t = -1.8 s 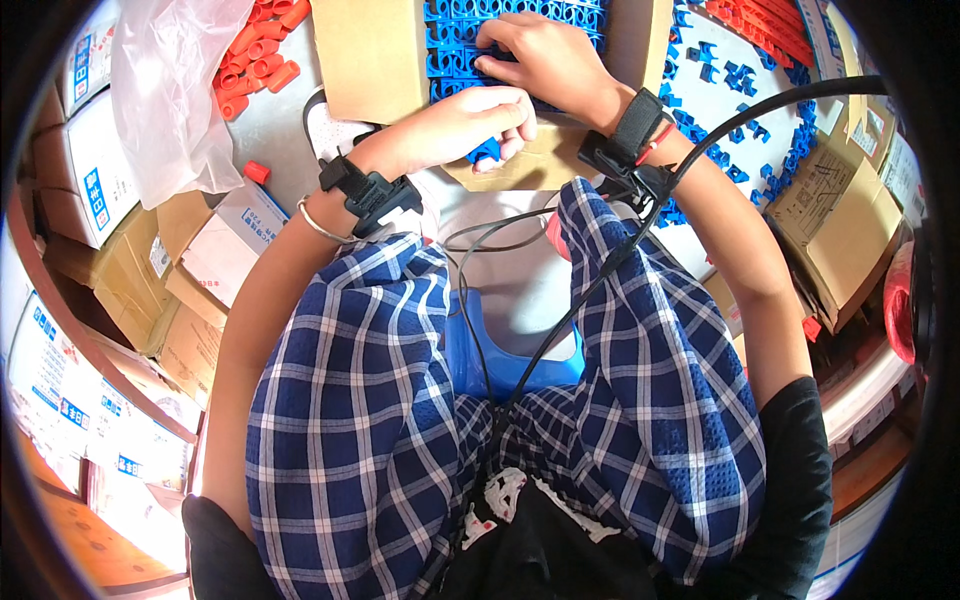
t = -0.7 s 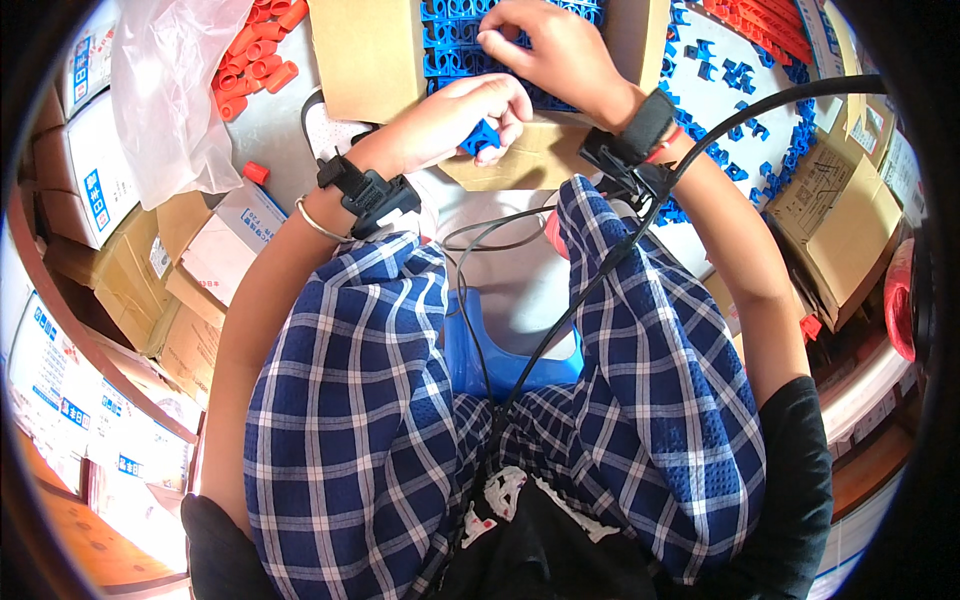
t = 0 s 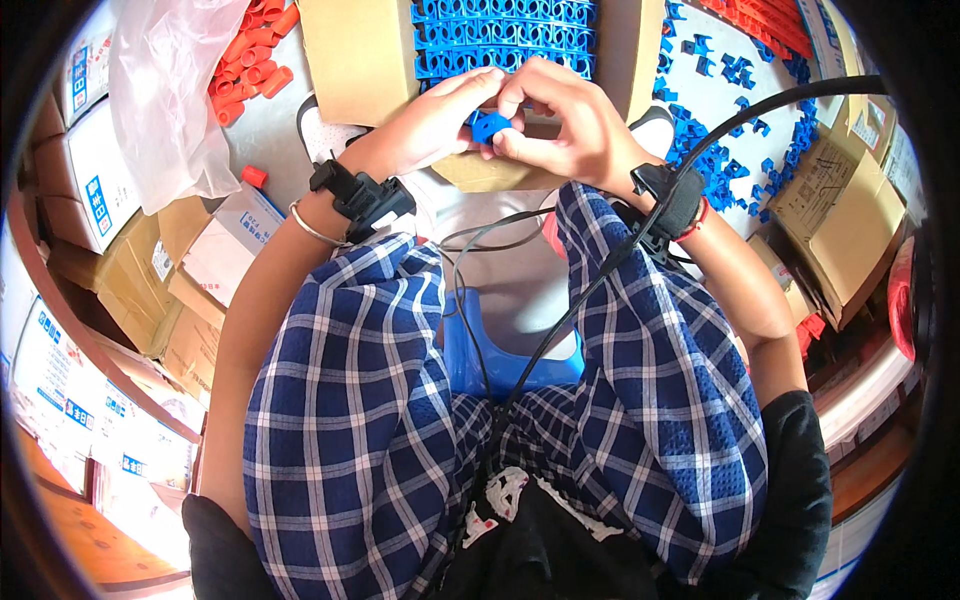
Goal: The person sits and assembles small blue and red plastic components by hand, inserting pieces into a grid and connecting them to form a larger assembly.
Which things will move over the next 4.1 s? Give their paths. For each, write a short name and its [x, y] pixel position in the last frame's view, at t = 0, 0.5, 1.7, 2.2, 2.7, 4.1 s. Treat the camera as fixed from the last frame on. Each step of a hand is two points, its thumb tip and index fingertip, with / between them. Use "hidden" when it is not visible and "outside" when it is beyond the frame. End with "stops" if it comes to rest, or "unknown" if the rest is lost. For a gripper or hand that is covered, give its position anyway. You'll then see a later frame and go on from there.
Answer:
small blue plastic clip: [489, 127] [535, 53] hidden hidden hidden hidden
small blue plastic clip: hidden [488, 114] [487, 114] [488, 116] hidden [498, 85]
left hand: [487, 70]/[517, 97] [500, 78]/[517, 113] stops
right hand: [502, 138]/[515, 113] [536, 52]/[530, 39] [492, 50]/[508, 43] [497, 54]/[511, 51] [497, 56]/[507, 51] [504, 99]/[508, 71]

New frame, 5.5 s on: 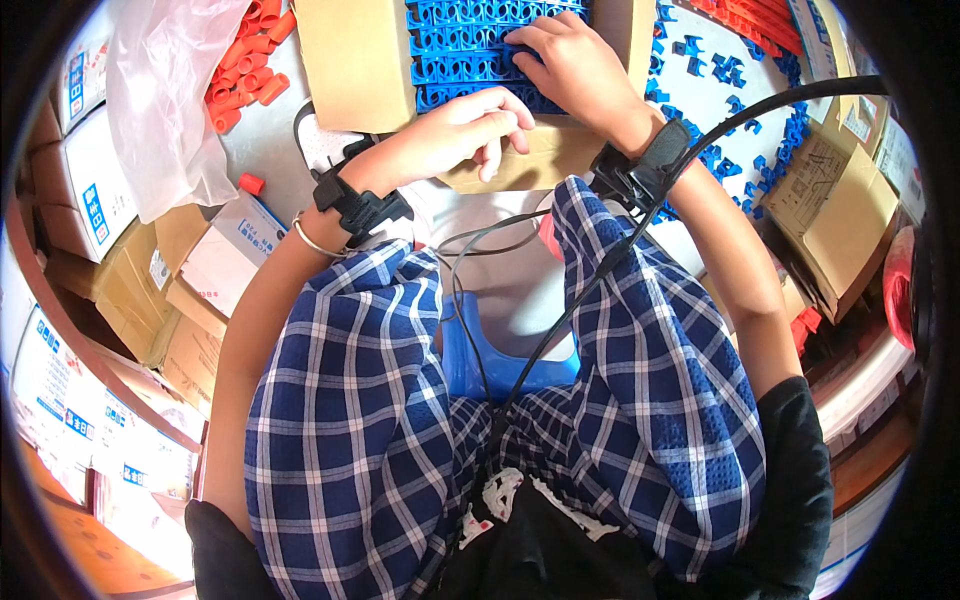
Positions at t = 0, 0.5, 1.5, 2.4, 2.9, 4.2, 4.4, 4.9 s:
handful of blue plastic clips: hidden hidden hidden [644, 46] [648, 46] [512, 153] [500, 158] [513, 167]
small blue plastic clip: hidden hidden hidden hidden hidden hidden [516, 144] [557, 59]
left hand: [515, 118]/[528, 132] [515, 115]/[528, 130] [503, 115]/[517, 125] [471, 93]/[486, 102] [461, 85]/[476, 96] [526, 100]/[552, 131] [521, 102]/[544, 129] [532, 129]/[546, 167]
right hand: [521, 57]/[516, 42] [516, 63]/[516, 52] [661, 87]/[690, 44] [630, 58]/[640, 21] [637, 60]/[644, 30] [535, 186]/[502, 179] [521, 180]/[505, 169] [547, 72]/[540, 44]

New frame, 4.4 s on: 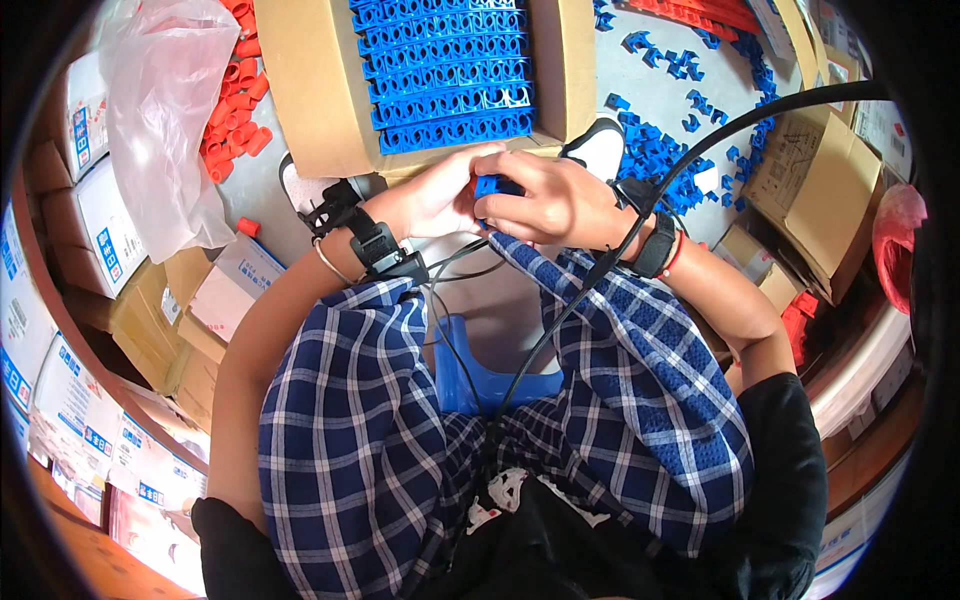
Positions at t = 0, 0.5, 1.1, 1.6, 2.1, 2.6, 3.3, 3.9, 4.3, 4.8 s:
small blue plastic clip: [497, 184] [528, 102] [508, 78] [506, 88] hidden hidden hidden hidden hidden hidden
left hand: [502, 145]/[526, 167] [515, 168]/[531, 202] stops
right hand: [504, 216]/[488, 208] [520, 114]/[511, 90] [510, 88]/[497, 62] [506, 100]/[489, 75] [506, 94]/[490, 74] [502, 88]/[489, 67] [508, 91]/[495, 74] [506, 93]/[494, 82] [506, 91]/[493, 78] [492, 108]/[485, 86]

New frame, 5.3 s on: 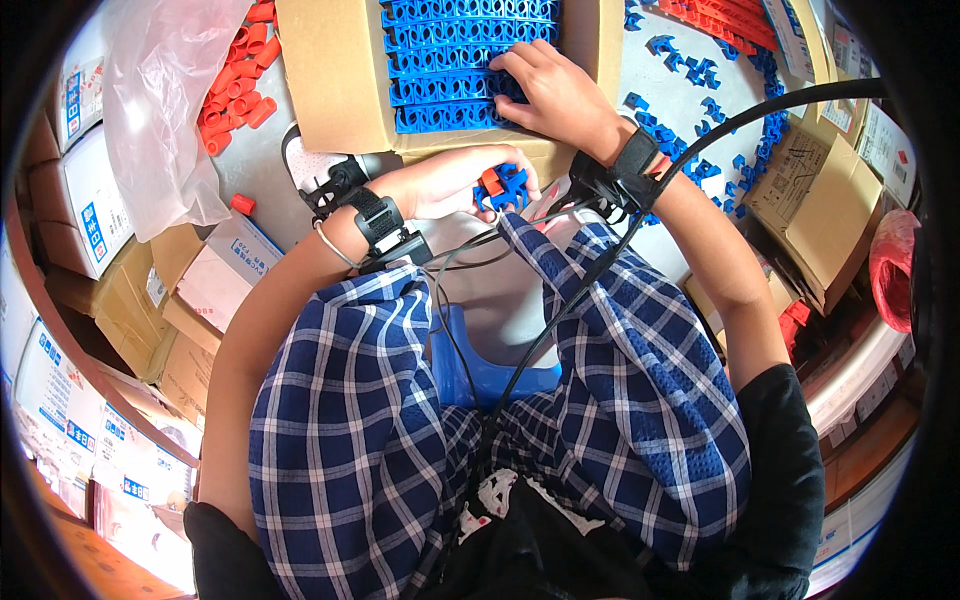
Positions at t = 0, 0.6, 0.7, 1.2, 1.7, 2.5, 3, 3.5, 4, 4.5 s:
handful of blue plastic clips: [502, 187] [504, 187] [505, 187] [505, 187] [505, 186] [503, 187] [503, 186] [508, 166] [507, 172] [509, 177]
small blue plastic clip: hidden hidden hidden hidden hidden hidden hidden hidden [519, 149] [553, 117]
small red plastic clip: [490, 181] [492, 182] [493, 183] [493, 183] [493, 182] [491, 182] [492, 182] [486, 160] [493, 161] [493, 163]
left hand: [520, 154]/[533, 188] [521, 154]/[533, 188] [521, 154]/[533, 188] [521, 153]/[533, 189] [521, 153]/[533, 187] [520, 153]/[533, 189] [522, 153]/[533, 190] [504, 119]/[533, 147] [500, 121]/[526, 148] [516, 126]/[544, 155]
right hand: [502, 97]/[502, 69] [534, 79]/[541, 72] [531, 79]/[538, 72] [525, 81]/[530, 72] [526, 82]/[529, 71] [526, 82]/[531, 73] [522, 83]/[527, 73] [532, 105]/[530, 97] [532, 159]/[539, 145] [549, 120]/[541, 109]

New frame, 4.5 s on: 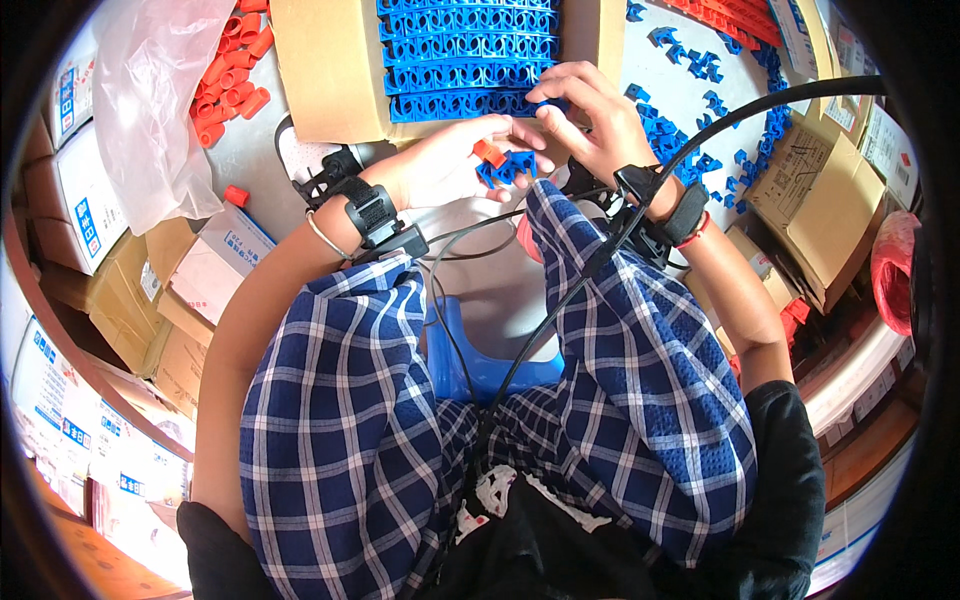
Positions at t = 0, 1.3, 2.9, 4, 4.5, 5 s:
small blue plastic clip: [550, 106] [524, 134] hidden hidden hidden hidden
small red plastic clip: [489, 153] [490, 154] [489, 154] [559, 73] [656, 88] [656, 88]
left hand: [513, 115]/[541, 145] [509, 116]/[530, 146] [514, 116]/[529, 146] [498, 98]/[533, 141] [512, 119]/[541, 141] [522, 138]/[545, 131]
right hand: [547, 109]/[539, 98] [542, 131]/[540, 125] [537, 58]/[543, 57] [558, 85]/[569, 75] [542, 154]/[543, 123] [532, 156]/[544, 142]

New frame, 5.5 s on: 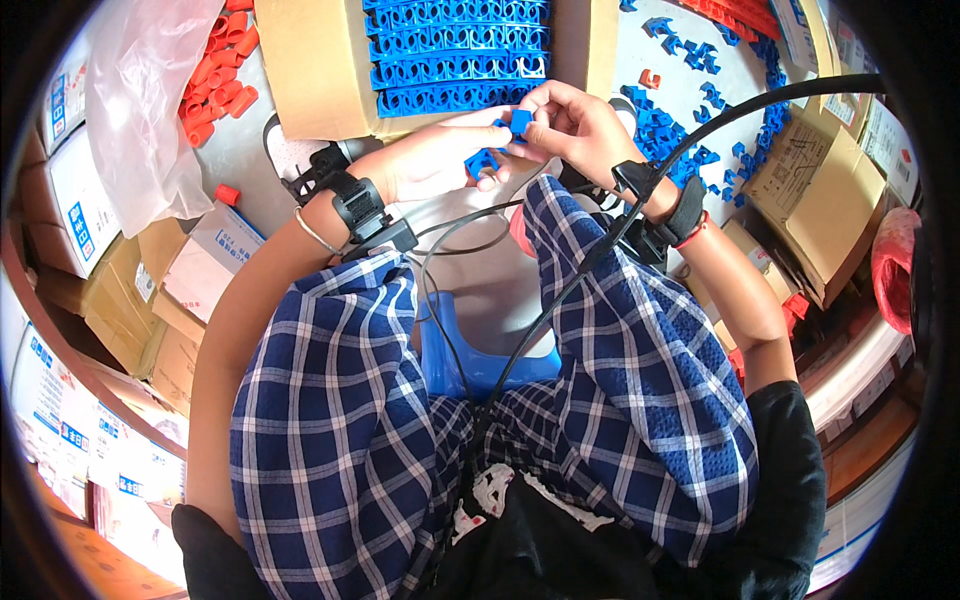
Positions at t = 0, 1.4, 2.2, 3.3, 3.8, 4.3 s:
right hand: [520, 132]/[520, 121] [553, 54]/[555, 51] [551, 60]/[551, 50] [553, 71]/[542, 49] [550, 76]/[537, 47] [543, 75]/[535, 50]

